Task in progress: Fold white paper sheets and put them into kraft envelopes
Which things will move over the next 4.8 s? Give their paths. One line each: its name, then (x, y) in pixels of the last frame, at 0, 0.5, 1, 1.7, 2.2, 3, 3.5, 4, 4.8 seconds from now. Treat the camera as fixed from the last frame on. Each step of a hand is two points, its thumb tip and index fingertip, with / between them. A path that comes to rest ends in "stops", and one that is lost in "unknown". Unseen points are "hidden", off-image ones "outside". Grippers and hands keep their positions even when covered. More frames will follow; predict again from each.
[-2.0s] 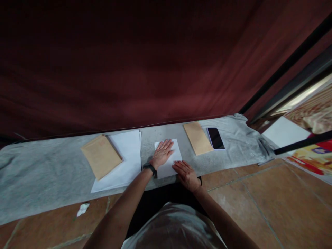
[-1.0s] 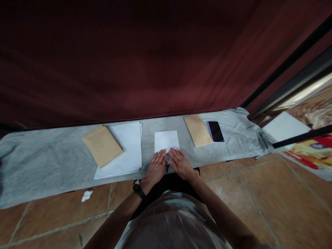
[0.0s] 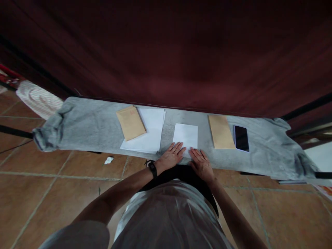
folded white paper sheet: (185, 140) (185, 141) (185, 140) (185, 140) (186, 139) (186, 138) (186, 136) (186, 134) (186, 133)
left hand: (182, 157)/(185, 149) (184, 157)/(185, 149) (194, 144)/(198, 137) (176, 155)/(181, 148) (175, 150)/(178, 148) (173, 150)/(176, 149) (175, 141)/(175, 142) (177, 138)/(176, 139) (177, 131)/(175, 133)
right hand: (191, 162)/(189, 151) (191, 162)/(188, 151) (190, 161)/(188, 151) (189, 161)/(188, 150) (193, 158)/(189, 152) (196, 152)/(192, 150) (197, 145)/(195, 148) (197, 141)/(195, 143) (196, 133)/(198, 137)

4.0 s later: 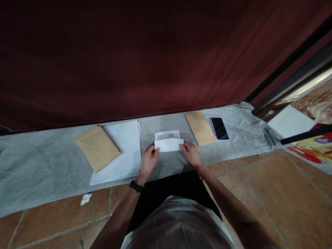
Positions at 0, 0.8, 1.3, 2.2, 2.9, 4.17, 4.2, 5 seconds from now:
left hand: (158, 149)/(158, 150) (157, 142)/(156, 144) (158, 142)/(156, 143) (174, 157)/(168, 143) (174, 160)/(167, 146) (173, 158)/(167, 145) (173, 158)/(167, 145) (177, 146)/(172, 135)
right hand: (180, 145)/(180, 148) (178, 138)/(181, 140) (168, 149)/(166, 140) (170, 155)/(165, 145) (178, 150)/(180, 141) (173, 147)/(174, 138) (173, 149)/(173, 139) (176, 152)/(174, 143)

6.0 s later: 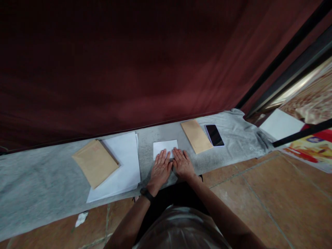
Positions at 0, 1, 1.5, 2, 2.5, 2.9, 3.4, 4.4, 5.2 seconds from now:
left hand: (170, 164)/(170, 153) (170, 170)/(169, 157) (171, 170)/(170, 157) (171, 170)/(169, 158) (167, 155)/(165, 146) (165, 153)/(161, 144) (164, 157)/(163, 148) (160, 158)/(157, 148) (162, 156)/(161, 154)
right hand: (174, 161)/(173, 151) (171, 165)/(169, 155) (173, 163)/(173, 153) (170, 154)/(168, 146) (171, 153)/(170, 145) (170, 153)/(170, 145) (170, 153)/(170, 145) (176, 145)/(173, 145) (175, 155)/(178, 155)

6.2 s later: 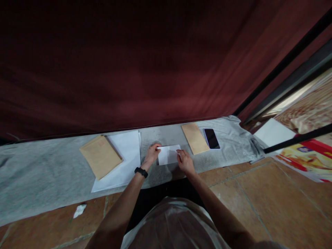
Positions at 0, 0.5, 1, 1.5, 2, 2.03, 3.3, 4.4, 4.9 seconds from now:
left hand: (159, 151)/(161, 147) (163, 150)/(164, 145) (171, 159)/(166, 149) (169, 159)/(163, 149) (167, 159)/(163, 149) (168, 159)/(163, 149) (167, 166)/(165, 155) (167, 161)/(167, 151) (168, 160)/(166, 150)
right hand: (179, 156)/(176, 151) (170, 158)/(169, 150) (171, 158)/(170, 149) (172, 155)/(173, 148) (169, 157)/(169, 149) (169, 157)/(169, 149) (172, 156)/(174, 147) (170, 161)/(168, 153) (173, 162)/(176, 152)

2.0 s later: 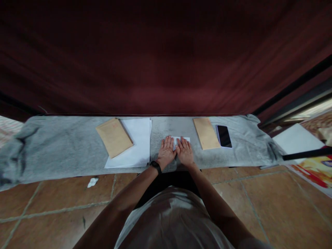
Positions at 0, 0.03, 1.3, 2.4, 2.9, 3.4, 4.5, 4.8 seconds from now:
left hand: (176, 149)/(173, 139) (176, 149)/(172, 139) (175, 156)/(174, 145) (175, 151)/(176, 141) (176, 151)/(175, 141) (178, 149)/(175, 140) (174, 145)/(170, 136) (180, 146)/(179, 137)
right hand: (177, 147)/(178, 140) (178, 147)/(179, 140) (181, 147)/(184, 139) (178, 151)/(177, 143) (181, 153)/(185, 144) stops

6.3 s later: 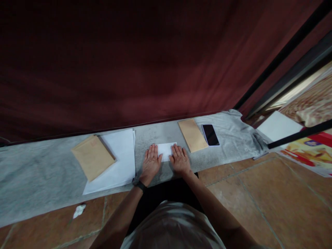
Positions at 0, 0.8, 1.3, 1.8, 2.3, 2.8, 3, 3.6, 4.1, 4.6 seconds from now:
folded white paper sheet: (166, 152) (165, 153) (165, 153) (165, 152) (165, 152) (166, 152) (165, 145) (165, 155) stops
left hand: (160, 156)/(156, 147) (165, 172)/(164, 160) (164, 171)/(161, 160) (163, 157)/(160, 149) (159, 152)/(158, 144) (157, 147)/(158, 147) (155, 143)/(157, 142) (154, 166)/(161, 159) (167, 161)/(162, 150) (164, 159)/(160, 149)
right hand: (170, 156)/(172, 147) (170, 157)/(172, 147) (170, 157)/(172, 147) (170, 157)/(172, 147) (171, 157)/(172, 147) (175, 145)/(172, 141) (176, 140)/(172, 140) (176, 162)/(171, 158) (169, 158)/(166, 150) (172, 155)/(172, 145)

